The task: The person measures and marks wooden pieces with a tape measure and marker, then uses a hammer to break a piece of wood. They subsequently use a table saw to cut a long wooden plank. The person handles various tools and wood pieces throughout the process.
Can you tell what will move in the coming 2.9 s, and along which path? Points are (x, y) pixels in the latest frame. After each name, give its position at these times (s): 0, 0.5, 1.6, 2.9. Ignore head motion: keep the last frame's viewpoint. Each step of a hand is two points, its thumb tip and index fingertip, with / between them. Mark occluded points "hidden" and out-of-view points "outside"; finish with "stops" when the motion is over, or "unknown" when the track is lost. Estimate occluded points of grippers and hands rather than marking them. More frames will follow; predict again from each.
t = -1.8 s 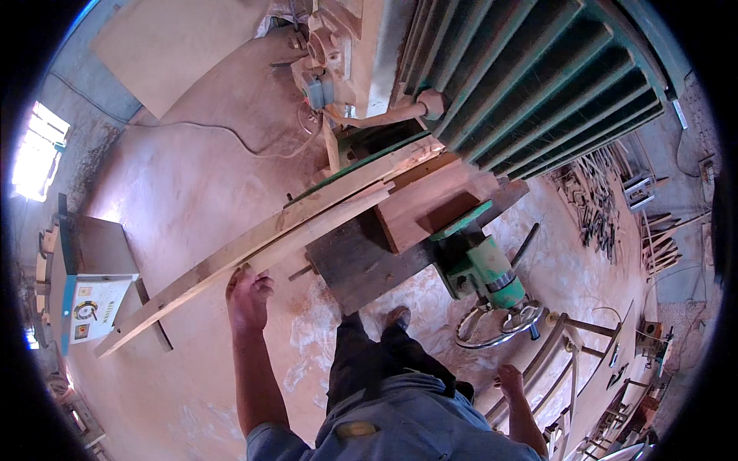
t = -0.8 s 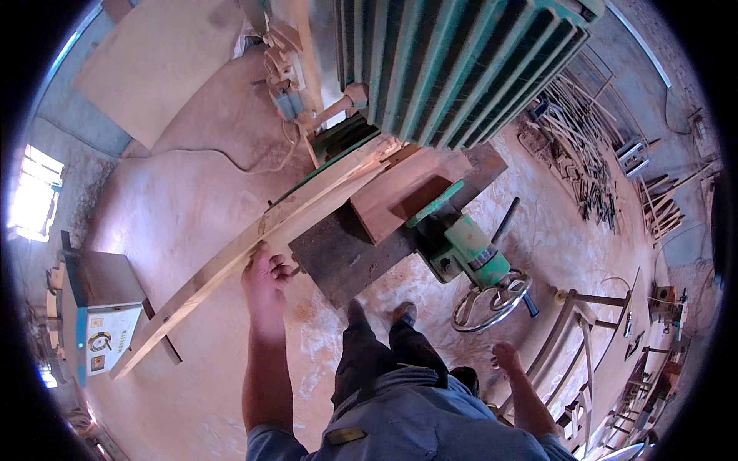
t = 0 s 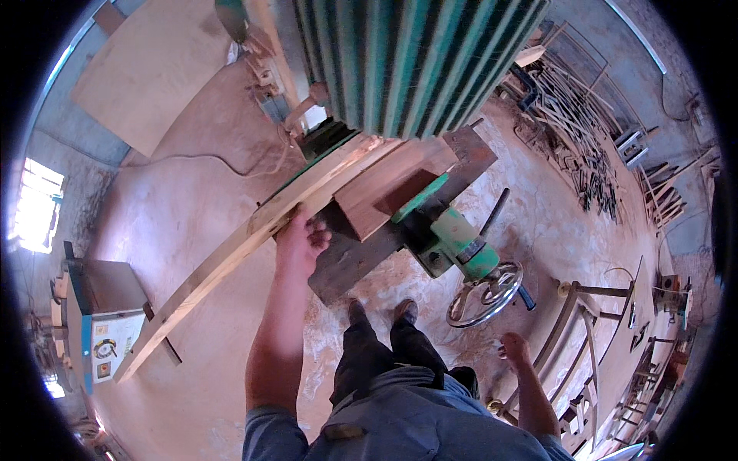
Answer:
short pale wooden strip: (347, 174) (361, 164) (373, 155) (358, 156)
left hand: (302, 206)/(309, 215) (312, 197)/(317, 206) (318, 189)/(321, 198) (312, 193)/(308, 187)
right hand: (503, 337)/(501, 338) (524, 325)/(520, 324) (544, 224)/(537, 216) (563, 68)/(552, 69)

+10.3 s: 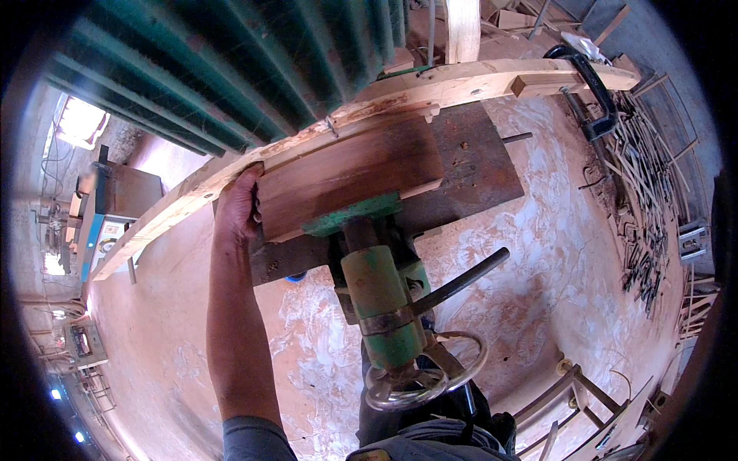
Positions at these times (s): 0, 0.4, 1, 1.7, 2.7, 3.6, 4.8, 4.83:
dark metal clamp lever: (462, 281) (462, 281) (416, 298) (302, 329) (310, 328) stops
left hand: (257, 164)/(263, 170) (264, 203)/(266, 192) (509, 237)/(483, 256) (246, 323)/(280, 319) (297, 337)/(310, 325) (403, 395)/(397, 371) (349, 425)/(348, 417) (349, 425)/(347, 416)

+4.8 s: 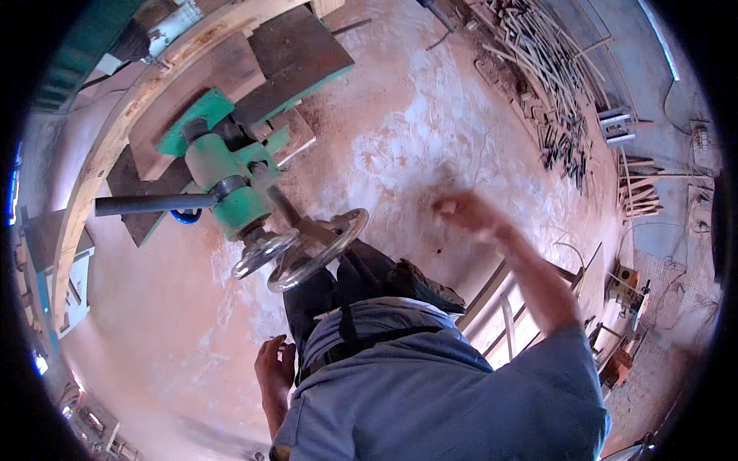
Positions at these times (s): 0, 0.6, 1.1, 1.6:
left hand: (287, 346)/(283, 338) (264, 344)/(257, 333) (270, 365)/(263, 356) (286, 343)/(281, 329)
right hand: (436, 209)/(431, 203) (387, 302)/(387, 298) (385, 316)/(393, 309) (416, 340)/(415, 335)

